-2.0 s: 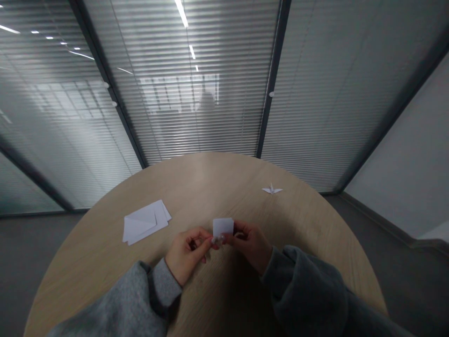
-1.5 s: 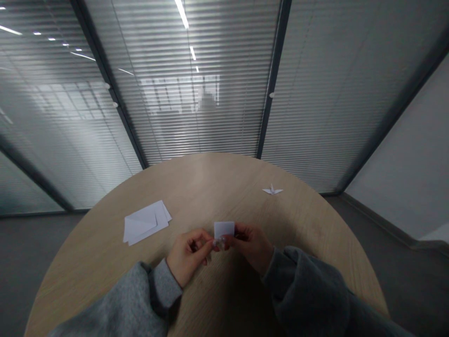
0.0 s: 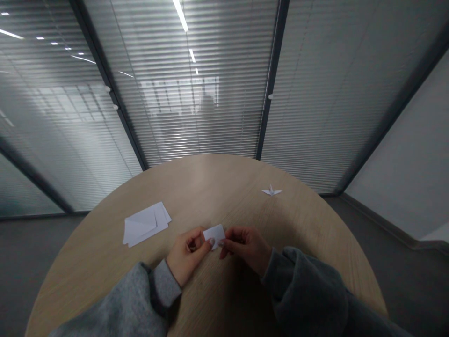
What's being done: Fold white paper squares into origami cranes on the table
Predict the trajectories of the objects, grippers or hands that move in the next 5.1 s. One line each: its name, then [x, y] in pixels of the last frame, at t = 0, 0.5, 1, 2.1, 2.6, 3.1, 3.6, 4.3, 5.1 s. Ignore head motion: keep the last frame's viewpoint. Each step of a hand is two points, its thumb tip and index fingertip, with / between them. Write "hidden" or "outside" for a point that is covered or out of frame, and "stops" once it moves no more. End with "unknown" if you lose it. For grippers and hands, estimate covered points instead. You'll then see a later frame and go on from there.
partly folded white paper square: [214, 236] [212, 239] [219, 243] [224, 235] [222, 233] [219, 229] [221, 230] [217, 227] [216, 228]
left hand: [216, 239]/[207, 250] [215, 239]/[207, 249] [219, 244]/[212, 253] [217, 242]/[217, 255] [215, 238]/[216, 252] [213, 236]/[213, 248] [214, 238]/[214, 251] [212, 232]/[212, 247] [213, 232]/[212, 247]
right hand: [216, 241]/[221, 248] [214, 242]/[218, 247] [220, 234]/[223, 239] [218, 239]/[223, 241] [223, 229]/[223, 236] [217, 236]/[221, 243] [217, 237]/[219, 243] [223, 235]/[219, 215] [227, 233]/[219, 214]

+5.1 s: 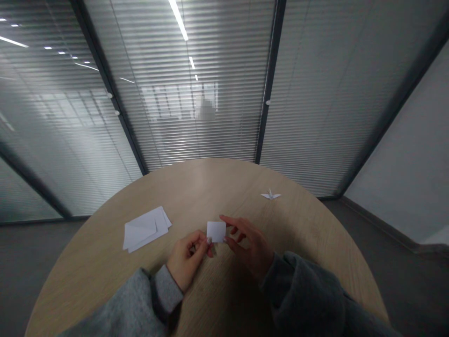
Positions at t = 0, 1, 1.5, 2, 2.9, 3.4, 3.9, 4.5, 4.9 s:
partly folded white paper square: [216, 232] [221, 239] [219, 243] [221, 240] [221, 241] [217, 242] stops
left hand: [214, 237]/[212, 252] [213, 241]/[214, 255] [210, 238]/[217, 234] [218, 251]/[219, 231] [216, 251]/[220, 231] [212, 243]/[216, 230] [208, 239]/[212, 229] stops
right hand: [227, 237]/[219, 219] [219, 240]/[222, 245] [223, 234]/[221, 247] [224, 239]/[221, 238] [223, 243]/[221, 250] [221, 246]/[213, 244] [223, 251]/[219, 252] [221, 253]/[219, 252] [222, 255]/[214, 257]

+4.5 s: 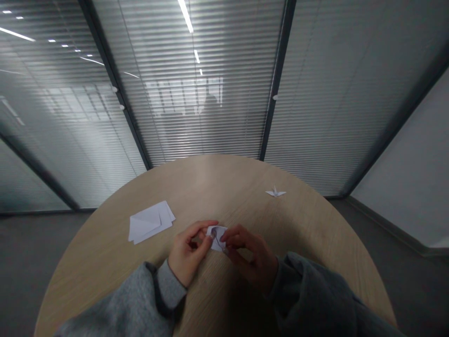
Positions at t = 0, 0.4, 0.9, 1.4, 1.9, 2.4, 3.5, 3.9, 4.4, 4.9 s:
left hand: [214, 234]/[217, 225] [213, 235]/[218, 226] [213, 235]/[217, 226] [213, 238]/[220, 228] [213, 238]/[220, 228] [214, 239]/[220, 228] [217, 238]/[219, 227] [219, 239]/[219, 225] stops
right hand: [225, 248]/[223, 247] [226, 250]/[218, 251] [227, 249]/[228, 247] [222, 245]/[231, 236] [223, 246]/[229, 237] [223, 246]/[229, 237] [222, 247]/[228, 236] [224, 245]/[228, 235] [222, 247]/[226, 237] [221, 251]/[223, 238]

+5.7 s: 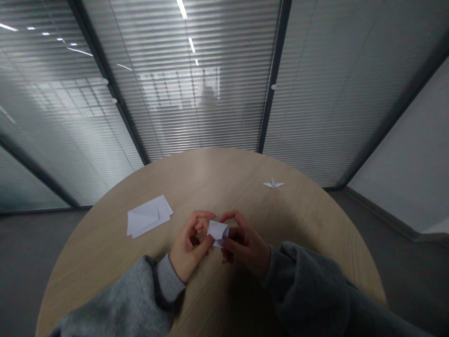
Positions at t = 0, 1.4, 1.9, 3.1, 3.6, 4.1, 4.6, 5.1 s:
partly folded white paper square: [218, 233] [220, 236] [215, 232] [218, 236] [220, 239] [224, 238] stops
left hand: [218, 232]/[215, 219] [220, 235]/[217, 225] [215, 229]/[211, 218] [219, 236]/[213, 216] [213, 234]/[212, 216] [220, 234]/[220, 237] [215, 235]/[218, 244] [214, 235]/[217, 247]
right hand: [218, 238]/[222, 224] [217, 243]/[216, 227] [220, 241]/[216, 220] [226, 237]/[218, 226] [225, 237]/[223, 236] stops

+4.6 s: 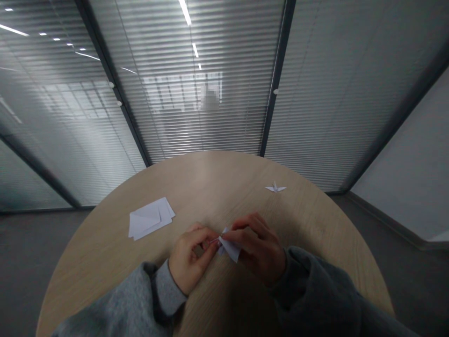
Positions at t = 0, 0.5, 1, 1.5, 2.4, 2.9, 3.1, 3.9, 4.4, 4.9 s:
left hand: [218, 240]/[221, 249] [217, 239]/[219, 252] [217, 239]/[221, 250] [222, 237]/[215, 227] [224, 239]/[222, 244] [225, 245]/[223, 245] [225, 245]/[223, 245] [225, 242]/[223, 248] stops
right hand: [232, 240]/[224, 239] [230, 241]/[224, 240] [232, 240]/[223, 239] [230, 234]/[222, 234] [233, 230]/[227, 229] [233, 225]/[226, 230] [234, 228]/[225, 227] [232, 228]/[227, 233] [231, 234]/[226, 233] [228, 233]/[227, 236]

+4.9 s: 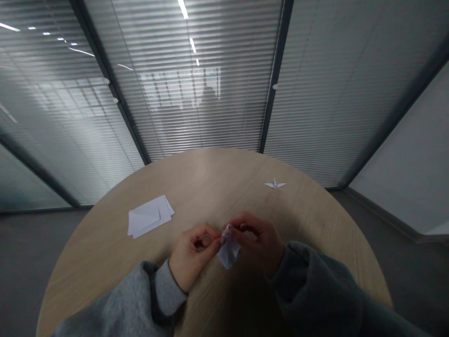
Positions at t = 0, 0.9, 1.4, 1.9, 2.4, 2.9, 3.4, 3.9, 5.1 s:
partly folded white paper square: [228, 247] [228, 249] [226, 249] [227, 250] [228, 251] [229, 249] [229, 248] [227, 246] [223, 238]
left hand: [227, 240]/[222, 245] [225, 238]/[222, 246] [225, 239]/[222, 246] [223, 240]/[222, 246] [223, 240]/[223, 248] [224, 239]/[225, 245] [226, 237]/[224, 242] [222, 236]/[222, 242] [215, 232]/[218, 235]
right hand: [227, 229]/[227, 232] [226, 226]/[227, 233] [225, 229]/[226, 233] [223, 230]/[227, 236] [226, 227]/[231, 236] [232, 219]/[229, 234] [227, 226]/[230, 234] [225, 228]/[225, 234] [224, 230]/[229, 233]

